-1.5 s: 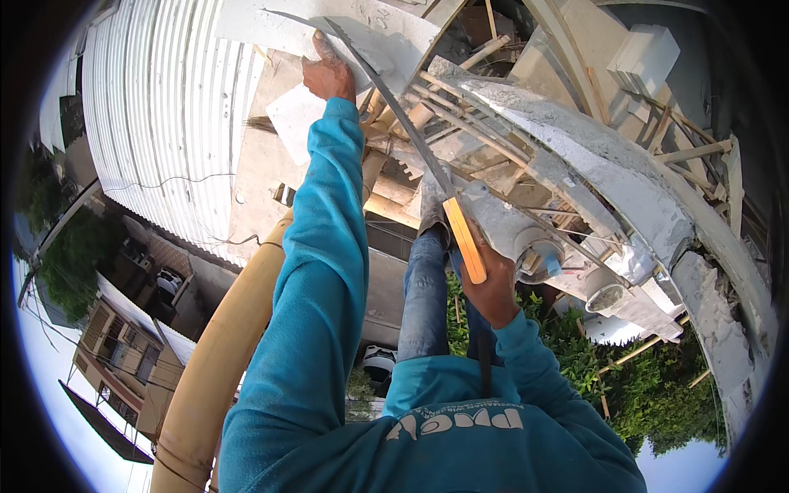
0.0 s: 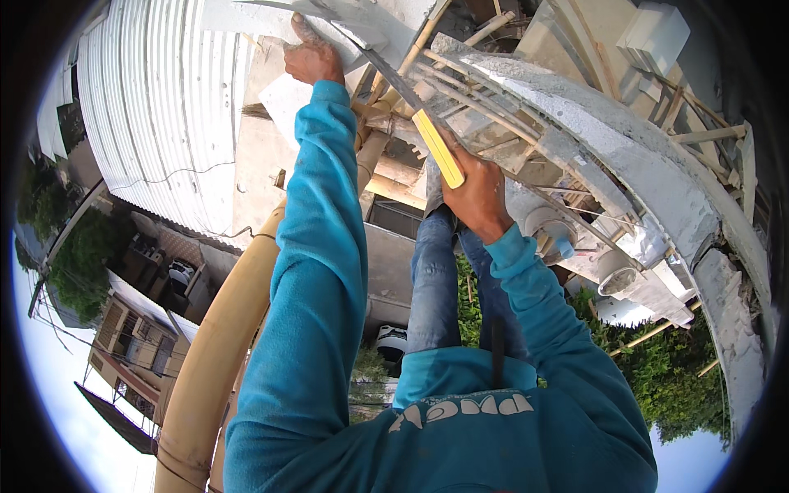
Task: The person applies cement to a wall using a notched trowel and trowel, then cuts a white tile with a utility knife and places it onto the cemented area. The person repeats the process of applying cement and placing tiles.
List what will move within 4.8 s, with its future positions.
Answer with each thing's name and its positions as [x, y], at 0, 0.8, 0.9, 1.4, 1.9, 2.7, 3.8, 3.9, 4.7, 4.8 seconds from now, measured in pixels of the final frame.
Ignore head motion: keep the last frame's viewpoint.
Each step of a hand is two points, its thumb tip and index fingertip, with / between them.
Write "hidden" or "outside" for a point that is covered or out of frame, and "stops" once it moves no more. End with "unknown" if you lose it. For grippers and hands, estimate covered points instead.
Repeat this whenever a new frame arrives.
hand saw with yellow handle: [401, 92] [451, 124] [413, 65] [398, 52] [394, 56] [397, 102] [388, 66] [389, 64] [410, 88] [407, 67]
white tapered concrete block: [308, 27] [304, 32] [308, 26] [311, 30] [313, 26] [340, 41] [340, 41] [338, 37] [344, 40] [347, 34]
left hand: [302, 17]/[302, 49] [294, 20]/[304, 54] [305, 18]/[310, 55] [301, 10]/[306, 47] [290, 6]/[299, 42] [327, 24]/[302, 44] [328, 23]/[299, 41] [328, 20]/[299, 37] [331, 14]/[298, 30] [337, 6]/[303, 20]
right hand: [446, 177]/[444, 147] [478, 229]/[481, 190] [443, 168]/[441, 133] [433, 143]/[431, 111] [420, 118]/[421, 95] [465, 163]/[459, 128] [464, 159]/[463, 141] [459, 151]/[458, 134] [451, 141]/[447, 114] [434, 117]/[433, 96]

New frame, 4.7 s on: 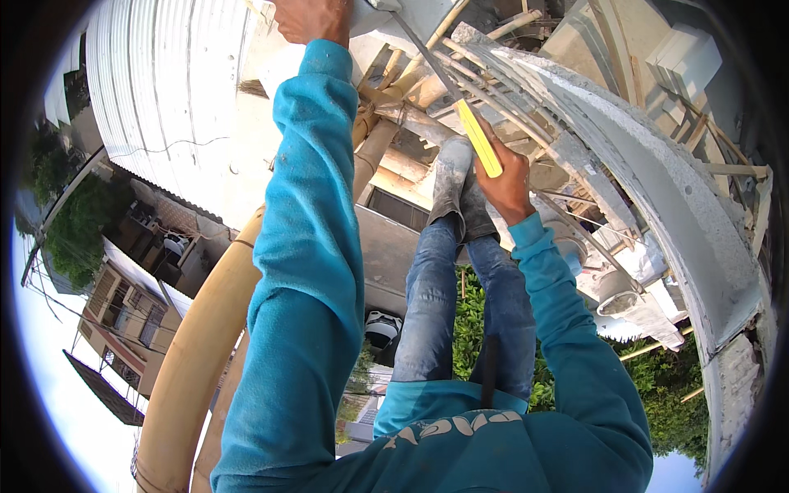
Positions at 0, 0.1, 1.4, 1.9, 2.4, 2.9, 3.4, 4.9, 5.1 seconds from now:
hand saw with yellow handle: [444, 80] [432, 49] [438, 72] [485, 135] [363, 66] [352, 4] outside stops
white tapered concrete block: [357, 12] [361, 6] [345, 8] outside [275, 128] [336, 164] [342, 223] [748, 334] hidden
left hand: outside outside outside outside/[245, 7] [296, 158]/[244, 174] [363, 203]/[302, 189] [341, 297]/[298, 260] unknown
right hand: [473, 145]/[473, 112] [456, 114]/[458, 89] [472, 137]/[473, 120] [500, 183]/[503, 155] [406, 120]/[400, 85] [401, 24]/outside [504, 197]/[495, 167] [728, 361]/[717, 301] [712, 385]/[705, 313]

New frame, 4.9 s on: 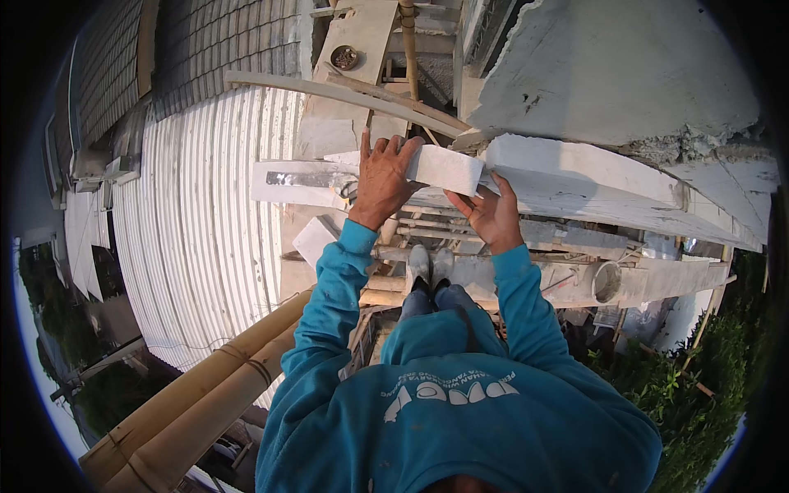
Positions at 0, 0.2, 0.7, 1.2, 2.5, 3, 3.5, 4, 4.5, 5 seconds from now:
white tapered concrete block: [419, 166] [425, 148] [435, 146] [434, 153] [435, 163] [432, 165] [432, 170] [431, 155] [422, 160] [428, 156]
left hand: [419, 184]/[421, 140] [430, 167]/[427, 125] [440, 166]/[428, 122] [444, 168]/[433, 125] [433, 181]/[436, 136] [434, 186]/[439, 142] [440, 182]/[442, 139] [416, 166]/[408, 115] [378, 163]/[374, 144] [374, 162]/[368, 144]
right hand: [491, 173]/[468, 176] [493, 185]/[478, 185] [510, 193]/[508, 181] [509, 166]/[502, 138] [498, 190]/[506, 149] [501, 202]/[510, 164] [506, 199]/[512, 156] [501, 180]/[505, 137] [494, 173]/[499, 135] [488, 170]/[497, 134]

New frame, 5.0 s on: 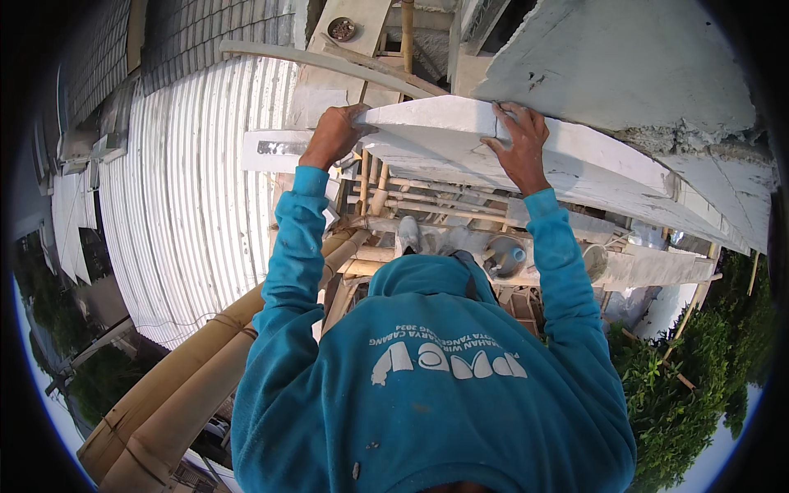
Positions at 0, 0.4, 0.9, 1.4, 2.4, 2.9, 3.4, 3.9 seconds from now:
white tapered concrete block: [425, 126] [428, 122] [425, 121] [414, 122] [431, 133] [416, 169] [415, 187] [423, 246]
left hand: [372, 130]/[366, 113] [372, 130]/[362, 110] [372, 131]/[365, 108] [301, 133]/[310, 138] [423, 149]/[422, 154] [395, 165]/[414, 158] [393, 206]/[395, 196] [416, 255]/[403, 246]
right hand: [484, 143]/[494, 108] [483, 140]/[493, 108] [478, 140]/[489, 105] [471, 137]/[479, 102] [487, 140]/[490, 96] [468, 206]/[471, 177] [439, 237]/[447, 219] [486, 283]/[491, 283]

